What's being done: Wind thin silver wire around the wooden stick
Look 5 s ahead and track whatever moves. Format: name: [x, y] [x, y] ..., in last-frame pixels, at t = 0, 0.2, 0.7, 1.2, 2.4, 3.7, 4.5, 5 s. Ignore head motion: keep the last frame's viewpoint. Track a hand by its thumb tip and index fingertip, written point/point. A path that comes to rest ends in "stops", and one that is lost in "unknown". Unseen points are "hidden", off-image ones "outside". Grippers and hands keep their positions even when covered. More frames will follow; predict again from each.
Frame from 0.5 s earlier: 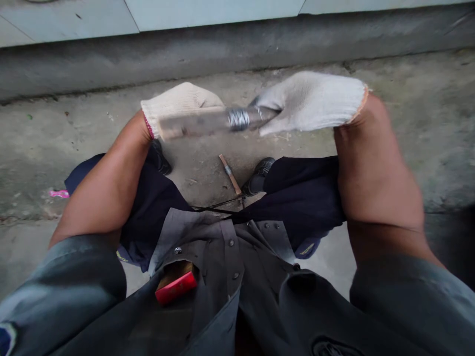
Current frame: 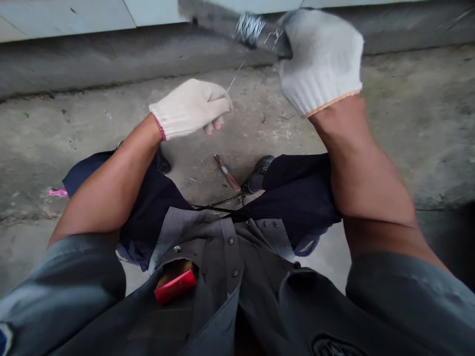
long wooden stick with wire coil: [246, 29] [249, 100] [226, 97] [250, 53] [248, 126] [233, 94] [233, 136] [242, 46]
thin silver wire: [235, 77] [233, 103] [233, 99] [239, 78] [233, 108] [238, 94] [232, 122] [233, 75]
short wooden stick with wire coil: [226, 172] [225, 173] [227, 161] [231, 159] [226, 164] [227, 134] stops
left hand: [230, 106]/[226, 120] [216, 109]/[211, 123] [227, 100]/[215, 118] [232, 104]/[226, 120] [219, 100]/[213, 116] [229, 92]/[222, 109] [223, 107]/[221, 117] [225, 102]/[226, 115]
right hand: [279, 61]/[278, 48] [275, 97]/[277, 98] [251, 109]/[262, 111] [287, 63]/[284, 60] [273, 120]/[273, 123] [258, 110]/[262, 102] [252, 119]/[252, 122] [259, 69]/[257, 59]

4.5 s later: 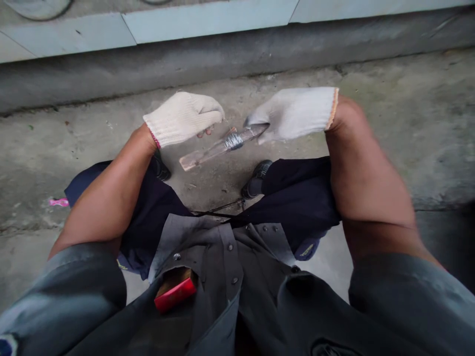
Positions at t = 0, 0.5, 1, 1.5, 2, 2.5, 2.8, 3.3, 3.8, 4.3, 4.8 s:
long wooden stick with wire coil: [230, 143] [236, 62] [245, 121] [249, 85] [255, 31] [232, 151] [216, 77] [243, 129] [211, 84] [245, 88] [231, 140]
thin silver wire: [229, 131] [228, 88] [235, 118] [231, 128] [236, 85] [227, 129] [221, 95] [230, 123] [221, 99] [226, 101] [225, 126]
left hand: [220, 117]/[218, 126] [221, 112]/[223, 124] [221, 119]/[216, 133] [214, 111]/[208, 127] [226, 120]/[211, 134] [216, 116]/[205, 132] [225, 112]/[208, 135] [216, 121]/[204, 136] [223, 117]/[211, 135] [216, 113]/[207, 130] [213, 117]/[210, 126]
right hand: [247, 128]/[248, 130] [252, 82]/[250, 72] [278, 118]/[272, 120] unknown

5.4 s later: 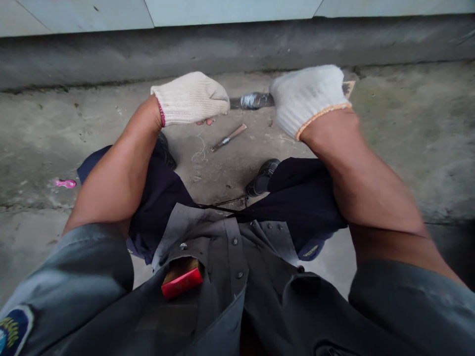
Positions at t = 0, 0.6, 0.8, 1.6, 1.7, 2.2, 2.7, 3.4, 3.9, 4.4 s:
long wooden stick with wire coil: [255, 101] [231, 69] [237, 23] [243, 138] [237, 112] [252, 68] [250, 129] [258, 81] [241, 62] [214, 34]
thin silver wire: [239, 102] [237, 85] [237, 65] [241, 121] [241, 110] [235, 86] [237, 118] [233, 92] [237, 124] [226, 74]
left hand: [224, 108]/[215, 122] [232, 99]/[226, 113] [235, 95]/[233, 106] [230, 108]/[228, 113] [239, 106]/[230, 114] [231, 106]/[226, 118] [222, 114]/[217, 121] [219, 105]/[217, 113] [218, 119]/[216, 124] [222, 104]/[225, 108]
right hand: [287, 100]/[284, 102] [263, 113]/[280, 103] [270, 74]/[269, 57] [268, 130]/[272, 133] [268, 125]/[272, 118] [297, 74]/[289, 74] [285, 127]/[284, 125] [299, 83]/[293, 85] unknown

